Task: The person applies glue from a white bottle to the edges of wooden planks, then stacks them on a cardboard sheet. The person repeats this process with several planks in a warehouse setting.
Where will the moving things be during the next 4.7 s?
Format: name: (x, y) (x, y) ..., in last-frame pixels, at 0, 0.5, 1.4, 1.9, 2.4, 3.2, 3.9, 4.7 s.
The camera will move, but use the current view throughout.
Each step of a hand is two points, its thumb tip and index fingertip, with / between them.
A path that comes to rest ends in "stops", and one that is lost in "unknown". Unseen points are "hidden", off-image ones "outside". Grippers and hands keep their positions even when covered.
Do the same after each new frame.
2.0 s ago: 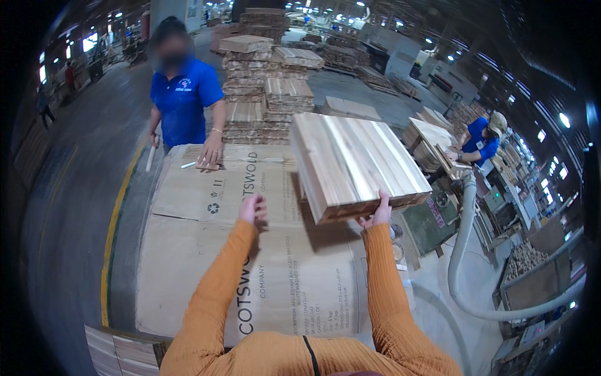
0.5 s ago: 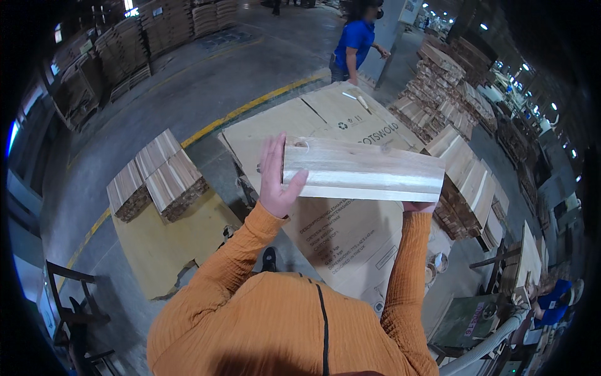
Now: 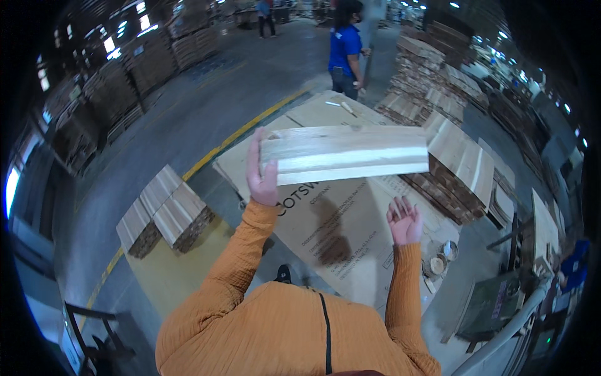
stack of striped wooden panels: (344, 155) (340, 143) (344, 142) (334, 129) (327, 133) (327, 134) (328, 127) (330, 129)
white glue bottle: hidden (417, 297) (417, 297) (417, 297) (417, 297) (417, 297) (417, 297) (435, 262)
left hand: (272, 161)/(258, 129) (276, 150)/(252, 114) (309, 162)/(267, 119) (305, 137)/(264, 104) (313, 148)/(267, 111) (314, 152)/(266, 113) (274, 113)/(243, 96) (287, 121)/(259, 97)
right hand: (418, 205)/(404, 197) (466, 292)/(464, 287) (443, 269)/(449, 255) (433, 204)/(435, 201) (286, 107)/(291, 105) (286, 102)/(294, 103) (484, 283)/(481, 281) (429, 261)/(431, 259)

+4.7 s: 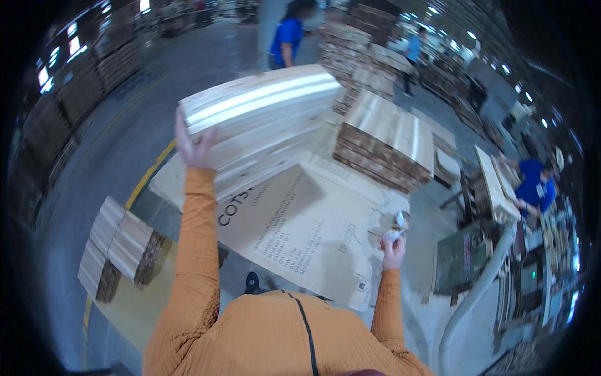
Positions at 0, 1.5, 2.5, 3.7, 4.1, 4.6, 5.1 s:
stack of striped wooden panels: (258, 127) (250, 120) (251, 119) (252, 123) (251, 121) (248, 121) (255, 119)
white glue bottle: (393, 236) (223, 83) (222, 83) (223, 86) (223, 82) (222, 80) (252, 57)
left hand: (214, 126)/(183, 106) (226, 128)/(186, 108) stops
right hand: (386, 236)/(387, 234) (228, 67)/(233, 73) (226, 67)/(232, 75) (227, 71)/(234, 79) (226, 68)/(233, 77) (229, 66)/(235, 74) (251, 59)/(253, 58)

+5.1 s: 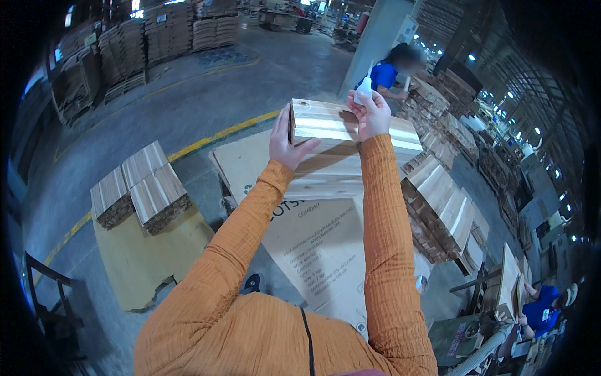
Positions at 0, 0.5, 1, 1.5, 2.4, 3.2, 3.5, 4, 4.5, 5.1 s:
stack of striped wooden panels: (345, 143) (348, 153) (354, 178) (343, 170) (290, 222) (295, 229) (297, 225) (255, 215) (196, 224) (168, 251)
white glue bottle: (363, 90) (405, 249) (384, 316) (389, 313) stops
left hand: (318, 140)/(289, 106) (315, 147)/(289, 110) (320, 203)/(289, 148) (283, 172)/(274, 137) (220, 232)/(241, 229) (240, 253)/(256, 259) (269, 250)/(257, 258) (204, 207)/(204, 211) (170, 207)/(180, 213) (139, 260)/(144, 266)
right hand: (361, 91)/(361, 90) (398, 253)/(400, 249) (379, 313)/(385, 313) (373, 301)/(367, 300) (343, 248)/(327, 245) (353, 260)/(354, 257) (349, 248)/(352, 246) (346, 218)/(340, 221) (257, 239)/(259, 242) (207, 231)/(213, 243)

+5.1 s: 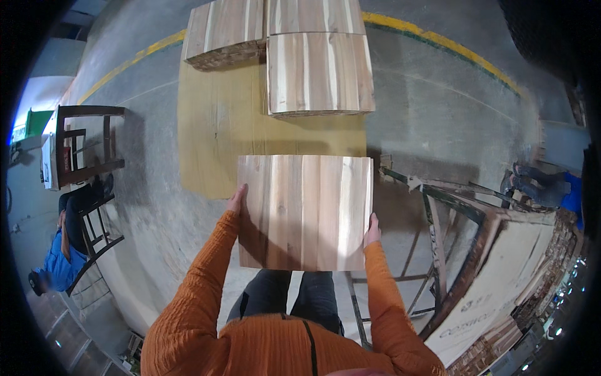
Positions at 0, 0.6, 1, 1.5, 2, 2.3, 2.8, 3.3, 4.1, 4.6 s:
stack of striped wooden panels: (304, 212) (319, 154) stops
left hand: (242, 182)/(246, 181) (268, 149)/(271, 150) (277, 193)/(287, 200) (281, 187)/(287, 193) (256, 209)/(251, 211) (273, 194)/(268, 190) (302, 252)/(296, 238) (269, 301)/(262, 287) (337, 298)/(337, 291) (445, 330)/(454, 327)
right hand: (375, 212)/(365, 217) (371, 162)/(366, 167) (355, 193)/(343, 202) (345, 186)/(336, 188) (354, 246)/(348, 249) (359, 257)/(357, 262) (358, 300)/(359, 300) (348, 324)/(349, 323) (353, 326)/(353, 321) (423, 372)/(427, 360)

